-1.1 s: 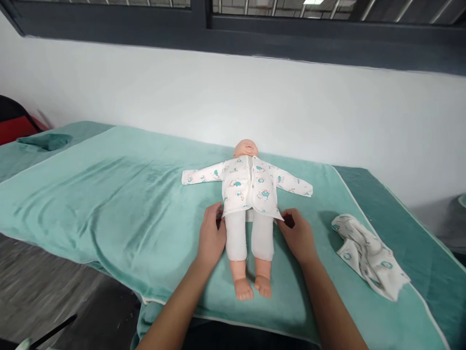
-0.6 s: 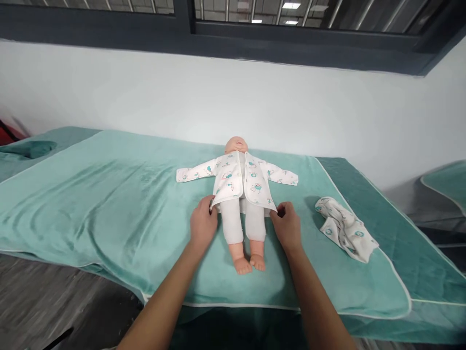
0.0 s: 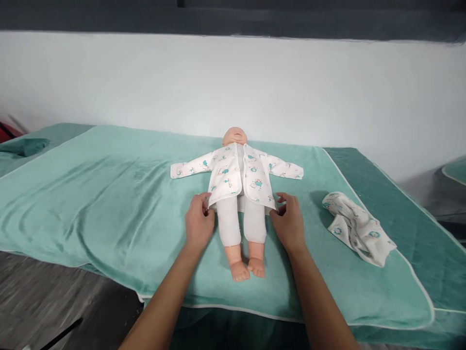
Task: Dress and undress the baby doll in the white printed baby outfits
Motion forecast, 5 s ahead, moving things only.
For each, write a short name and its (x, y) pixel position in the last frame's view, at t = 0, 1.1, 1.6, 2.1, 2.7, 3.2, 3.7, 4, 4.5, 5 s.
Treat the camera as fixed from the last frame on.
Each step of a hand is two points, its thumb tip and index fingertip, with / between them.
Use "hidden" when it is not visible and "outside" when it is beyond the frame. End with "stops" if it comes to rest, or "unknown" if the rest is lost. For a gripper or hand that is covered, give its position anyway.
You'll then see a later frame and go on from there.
baby doll: (240, 189) (240, 189) (240, 178) (242, 171) (244, 174) stops
white printed baby jacket: (240, 173) (241, 174) (241, 162) (243, 157) (245, 161) (245, 161) (238, 168) stops
white printed baby pants: (358, 228) (358, 228) (358, 228) (358, 228) (358, 228) (358, 228) (358, 228) (358, 228) (349, 224) (318, 230)
left hand: (208, 210)/(212, 196) (205, 185)/(202, 184) (224, 166)/(225, 163) (226, 165)/(225, 153) (216, 163)/(210, 155) (193, 163)/(188, 158) (207, 177)/(205, 167) (212, 198)/(218, 191) (213, 201)/(217, 180) (214, 198)/(217, 188)
right hand: (276, 210)/(276, 195) (336, 209)/(339, 203) (259, 166)/(255, 165) (260, 165)/(255, 159) (268, 165)/(263, 165) (301, 170)/(307, 168) (304, 203)/(308, 191) (352, 227)/(362, 219) (343, 206)/(351, 208) (310, 202)/(313, 204)

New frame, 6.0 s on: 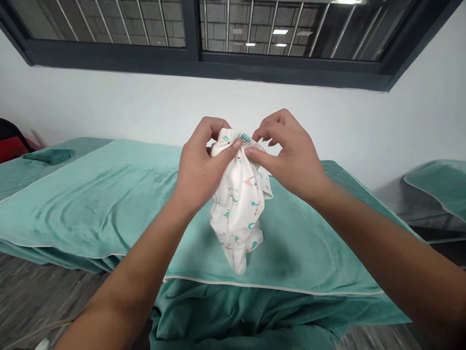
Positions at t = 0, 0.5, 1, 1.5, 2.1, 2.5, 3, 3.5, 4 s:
white printed baby pants: (237, 199) (222, 199) (229, 189) (236, 209) (243, 208) (231, 210) (236, 201) (245, 200) (241, 211)
left hand: (239, 143)/(231, 136) (245, 146)/(227, 151) (224, 125)/(215, 140) (253, 179)/(237, 185) (253, 190)/(252, 187) (238, 172)/(244, 172) (235, 170)/(239, 165) (247, 189)/(251, 187) (243, 187)/(245, 184)
right hand: (243, 149)/(251, 145) (246, 131)/(256, 134) (267, 136)/(269, 146) (251, 145)/(259, 155) (250, 154)/(244, 162) (237, 183)/(233, 189) (245, 175)/(236, 185) (254, 160)/(242, 164) (250, 194)/(244, 193)

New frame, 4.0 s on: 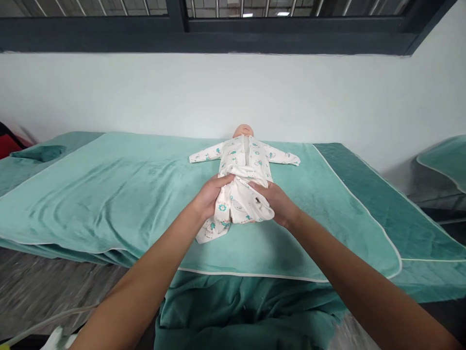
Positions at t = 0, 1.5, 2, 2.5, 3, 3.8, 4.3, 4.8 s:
white printed baby pants: (237, 202) (244, 203) (242, 194) (236, 196) (233, 196) (235, 197) (238, 193) (243, 204)
left hand: (239, 176)/(242, 172) (254, 195)/(259, 190) (248, 174)/(247, 171) (239, 172)/(236, 170) (238, 171)/(235, 174) (242, 180)/(242, 176) (238, 166)/(239, 171) (244, 182)/(243, 185)
right hand: (246, 183)/(241, 183) (271, 188)/(267, 192) (270, 174)/(269, 177) (253, 178)/(253, 173) (239, 171)/(245, 172) (236, 173)/(235, 171) (236, 175)/(235, 173) (239, 182)/(239, 182)

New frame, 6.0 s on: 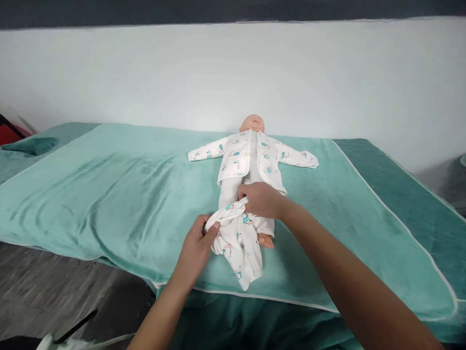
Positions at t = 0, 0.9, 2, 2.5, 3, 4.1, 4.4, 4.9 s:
white printed baby pants: (240, 235) (232, 219) (235, 216) (236, 217) (235, 218) (234, 210) (235, 203) (242, 206)
left hand: (218, 220)/(217, 225) (222, 184)/(220, 188) (230, 210)/(234, 208) (213, 202)/(210, 199) (216, 207)/(215, 214) (210, 217)/(212, 222) (212, 205)/(213, 206) (234, 171)/(232, 161)
right hand: (245, 204)/(244, 203) (238, 202)/(242, 202) (240, 189)/(239, 195) (237, 199)/(236, 191) (236, 202)/(238, 202) (235, 199)/(241, 202) (238, 184)/(241, 195) (262, 165)/(270, 162)

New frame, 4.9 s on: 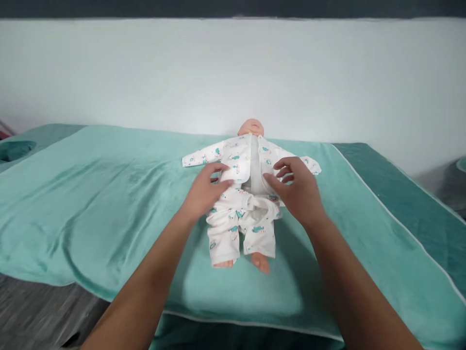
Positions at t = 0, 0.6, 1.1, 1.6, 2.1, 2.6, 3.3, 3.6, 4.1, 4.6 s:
left hand: (231, 181)/(229, 169) (205, 150)/(208, 158) (185, 167)/(184, 172) (203, 174)/(202, 170) (225, 198)/(225, 195) (227, 199)/(230, 198) (239, 212)/(232, 219) (226, 184)/(223, 191) (224, 165)/(221, 171) (221, 169)/(218, 179)
right hand: (264, 176)/(273, 171) (281, 163)/(284, 171) (314, 179)/(319, 179) (282, 184)/(281, 185) (269, 205)/(278, 206) (274, 177)/(276, 182) (269, 179)/(274, 186) (272, 176)/(275, 184) (259, 186)/(265, 187) (274, 179)/(281, 189)

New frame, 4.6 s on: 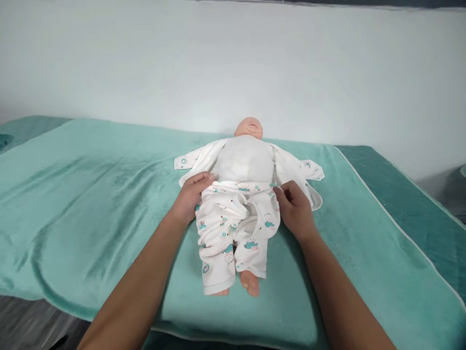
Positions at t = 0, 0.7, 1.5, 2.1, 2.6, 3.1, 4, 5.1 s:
baby doll: (242, 185) (242, 185) (243, 180) (245, 178) (242, 175) (244, 177) (244, 177) (245, 170)
white printed baby pants: (235, 230) (235, 226) (233, 225) (238, 222) (235, 219) (236, 221) (237, 221) (240, 216)
left hand: (216, 174)/(212, 185) (218, 188)/(212, 171) (222, 179)/(216, 178) (224, 178)/(221, 177) (214, 170)/(207, 175) (217, 178)/(216, 170) (223, 177)/(219, 177) (230, 157)/(222, 167)
right hand: (275, 187)/(282, 197) (266, 203)/(268, 197) (261, 185)/(264, 181) (260, 185)/(260, 173) (262, 183)/(262, 173) (268, 185)/(273, 180) (269, 180)/(269, 181) (265, 157)/(270, 168)

